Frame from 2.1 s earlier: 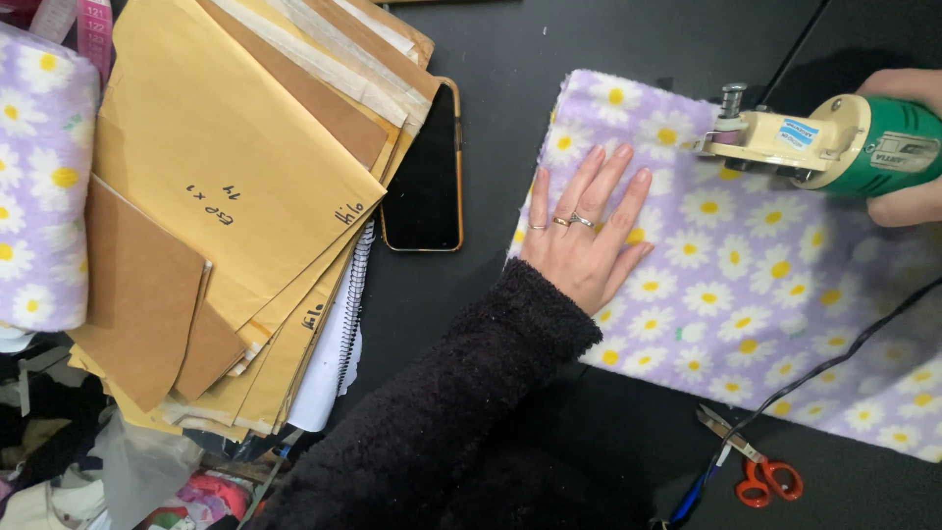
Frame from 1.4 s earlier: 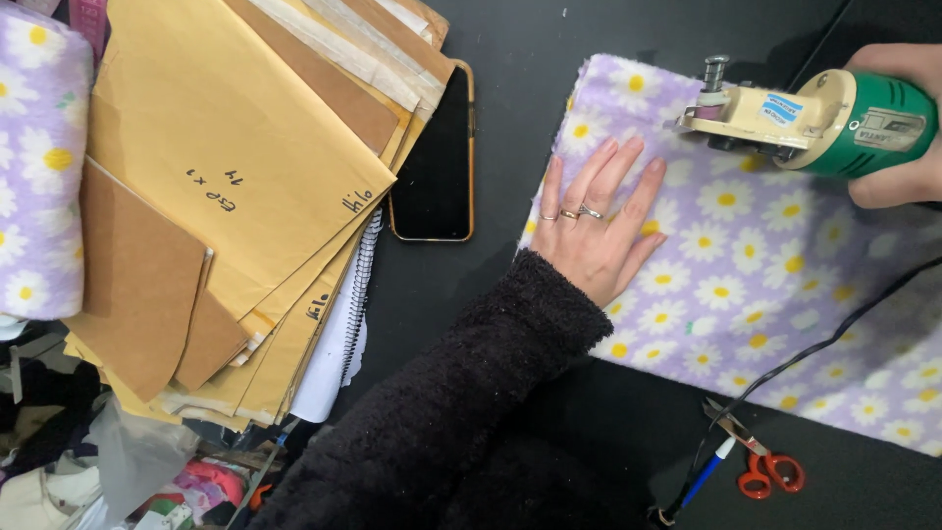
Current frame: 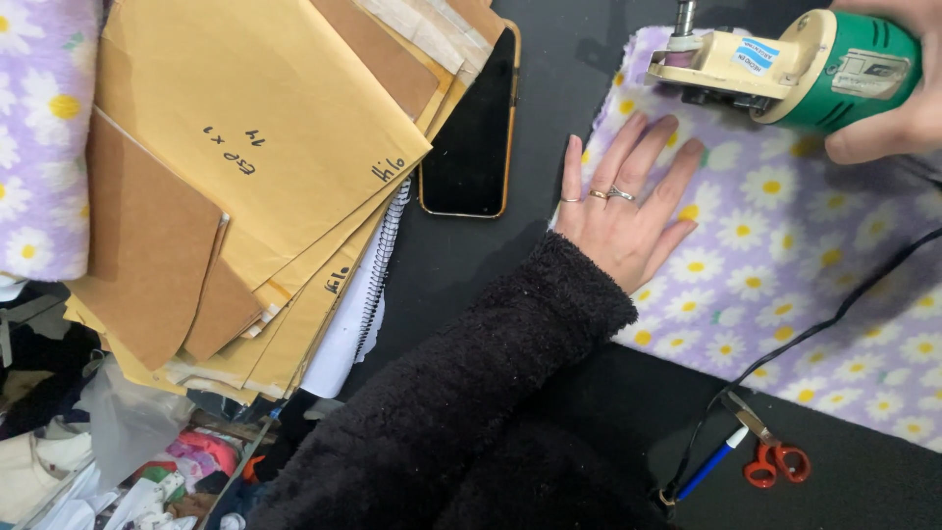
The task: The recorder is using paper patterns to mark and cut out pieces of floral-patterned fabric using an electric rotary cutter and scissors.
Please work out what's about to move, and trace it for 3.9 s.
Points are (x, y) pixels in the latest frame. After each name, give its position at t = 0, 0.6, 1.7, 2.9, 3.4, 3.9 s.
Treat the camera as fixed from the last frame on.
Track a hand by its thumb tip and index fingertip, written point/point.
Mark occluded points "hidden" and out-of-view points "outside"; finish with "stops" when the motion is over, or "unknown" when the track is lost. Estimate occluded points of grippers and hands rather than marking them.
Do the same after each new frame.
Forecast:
green electric rotary cutter: (802, 68) (759, 57) outside (817, 472) hidden hidden
cut panel of lilac daisy fabric: (780, 250) (780, 250) (851, 281) (706, 343) hidden outside
left hand: (687, 222)/(694, 147) (687, 220)/(691, 146) (658, 229)/(629, 150) (611, 292)/(615, 207) unknown
right hand: (835, 154)/(817, 69) (791, 139)/(767, 33) outside (882, 464)/(865, 435) unknown

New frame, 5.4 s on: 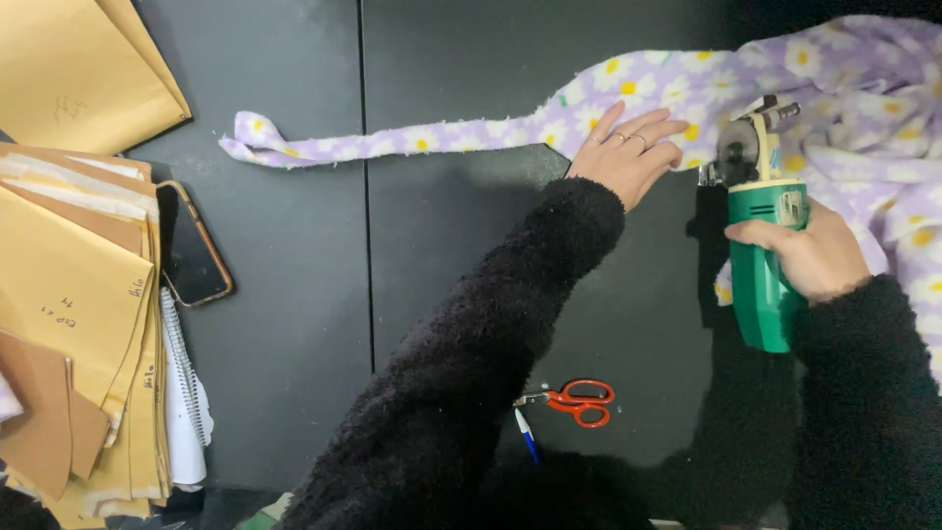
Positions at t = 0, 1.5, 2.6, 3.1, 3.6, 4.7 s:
green electric rotary cutter: (762, 228) (795, 170) hidden hidden outside outside
long strip of lilac daisy fabric: (493, 134) (506, 143) outside (113, 507) (102, 497) (102, 497)
large sheet of lilac daisy fabric: (868, 147) (868, 147) (868, 147) (868, 147) (868, 147) outside
left hand: (667, 165)/(665, 162) (606, 159)/(621, 148) outside outside (144, 414)/(120, 407) outside
right hand: (734, 233)/(751, 225) (761, 161)/(766, 157) unknown

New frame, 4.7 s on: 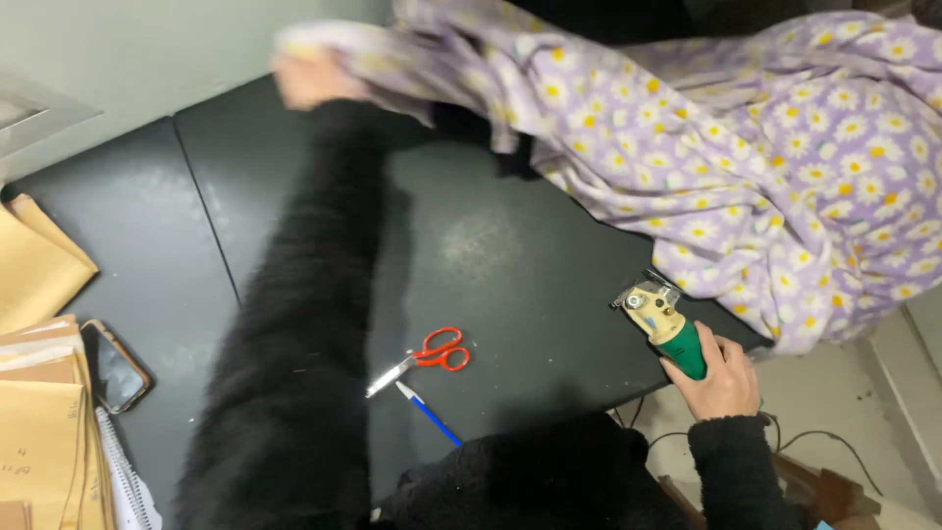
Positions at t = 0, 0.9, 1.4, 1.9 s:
green electric rotary cutter: (667, 327) (688, 337) hidden hidden
large sheet of lilac daisy fabric: (721, 162) (520, 154) (554, 286) (572, 252)
left hand: (316, 43)/(302, 43) (421, 185)/(439, 200) (318, 268)/(385, 262) (314, 263)/(344, 246)

